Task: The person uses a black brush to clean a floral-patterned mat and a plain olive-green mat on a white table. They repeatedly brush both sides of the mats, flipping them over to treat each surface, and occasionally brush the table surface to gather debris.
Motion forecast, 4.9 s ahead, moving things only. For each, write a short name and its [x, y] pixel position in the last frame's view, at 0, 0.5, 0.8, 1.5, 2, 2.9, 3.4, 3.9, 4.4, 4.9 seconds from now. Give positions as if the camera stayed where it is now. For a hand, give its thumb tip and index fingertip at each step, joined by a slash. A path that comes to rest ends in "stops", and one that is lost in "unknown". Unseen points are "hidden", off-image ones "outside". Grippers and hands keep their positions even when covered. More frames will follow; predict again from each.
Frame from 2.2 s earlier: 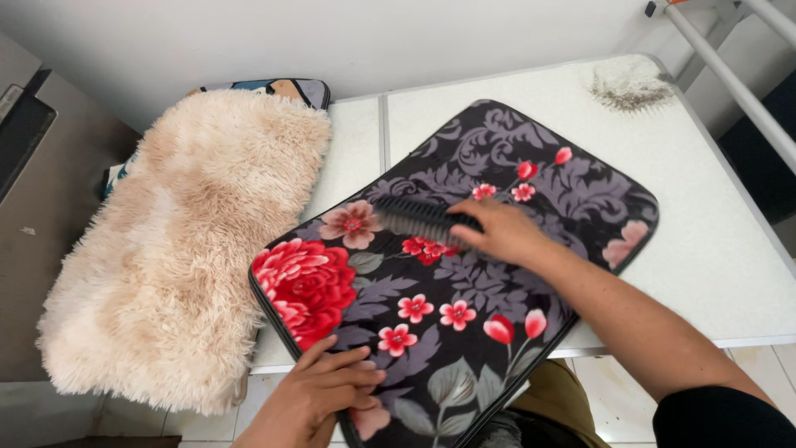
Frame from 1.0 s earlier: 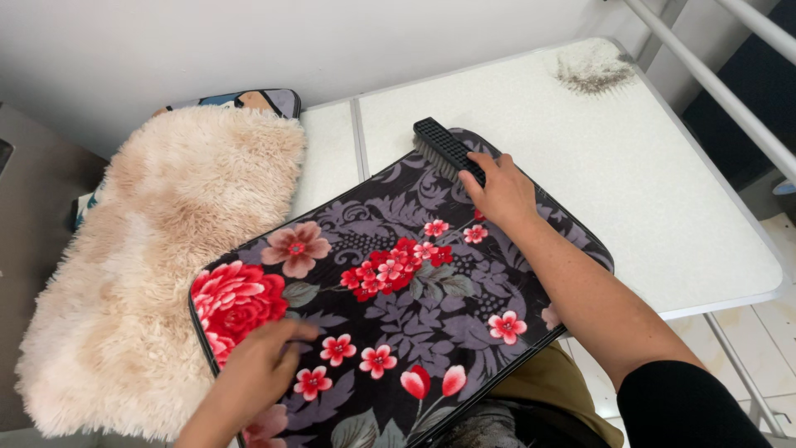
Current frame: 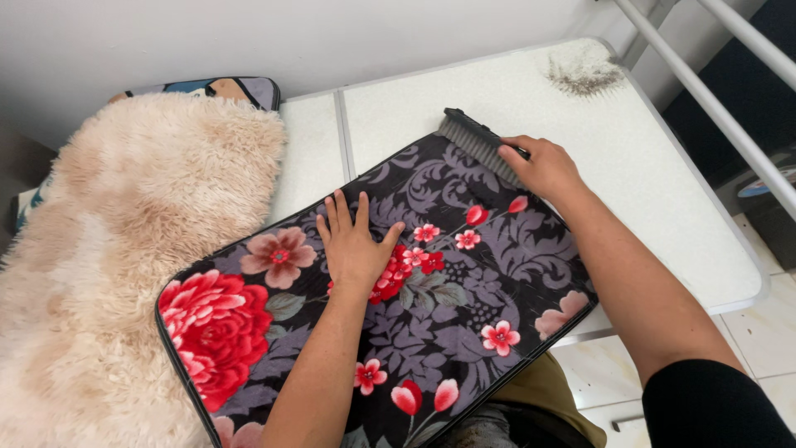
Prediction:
black scrub brush: [483, 139] [579, 184] [546, 173] [547, 153] [568, 121] [463, 227] [445, 278] [548, 156] [548, 164] [553, 165]
floral mat with olive-green backing: [379, 296] [379, 296] [379, 296] [379, 296] [379, 296] [379, 296] [379, 296] [375, 293] [362, 272] [381, 144]
left hand: [402, 226]/[359, 193] [399, 228]/[357, 194] [396, 229]/[355, 194] [394, 229]/[355, 195] [393, 226]/[353, 193] [392, 222]/[358, 193] [347, 212]/[351, 191] [364, 214]/[337, 185] [293, 189]/[274, 166] [147, 163]/[56, 106]
right hand: [503, 152]/[506, 143] [608, 201]/[604, 188] [570, 198]/[571, 178] [565, 182]/[573, 160] [581, 145]/[592, 129] [499, 249]/[490, 224] [486, 300]/[473, 269] [565, 180]/[578, 163] [562, 186]/[575, 172] [570, 192]/[581, 179]

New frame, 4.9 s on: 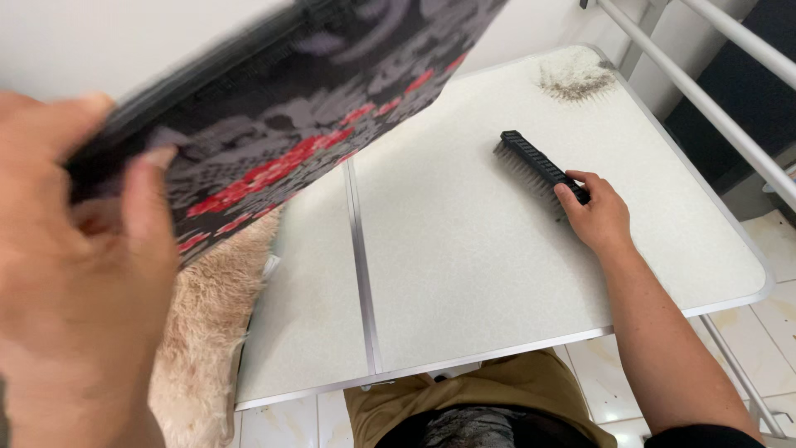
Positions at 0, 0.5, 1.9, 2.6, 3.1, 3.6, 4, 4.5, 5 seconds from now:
black scrub brush: [541, 167] [549, 159] [426, 231] [415, 194] [375, 223] [317, 214] [382, 155] [421, 139] [444, 138]
floral mat with olive-green backing: [292, 131] [332, 302] [325, 282] stops
left hand: [147, 164]/[82, 124] [368, 398]/[370, 386] [264, 274]/[283, 248] [255, 282]/[274, 251] [256, 283]/[272, 253] [266, 281]/[266, 262] [269, 279]/[259, 265] [272, 274]/[258, 265] [275, 271]/[257, 262]
right hand: [558, 191]/[571, 179] [571, 181]/[576, 172] [462, 266]/[452, 237] [438, 208]/[434, 186] [403, 234]/[396, 215] [352, 233]/[345, 208] [395, 164]/[401, 148] [432, 146]/[439, 132] [457, 155]/[465, 137]

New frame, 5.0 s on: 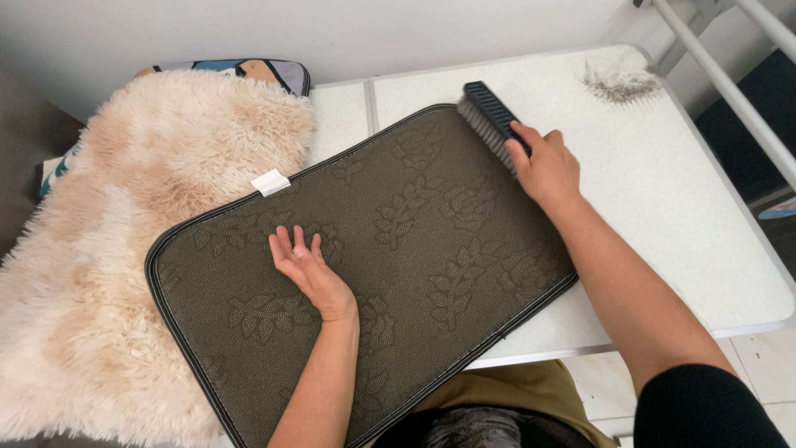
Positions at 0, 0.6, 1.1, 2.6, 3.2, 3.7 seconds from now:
black scrub brush: [495, 122] [533, 135] [543, 161] [558, 191] [540, 201] [457, 274]
right hand: [509, 143]/[518, 124] [542, 158]/[553, 140] [558, 186]/[566, 166] [578, 227]/[582, 201] [556, 243]/[561, 211] [491, 316]/[480, 278]

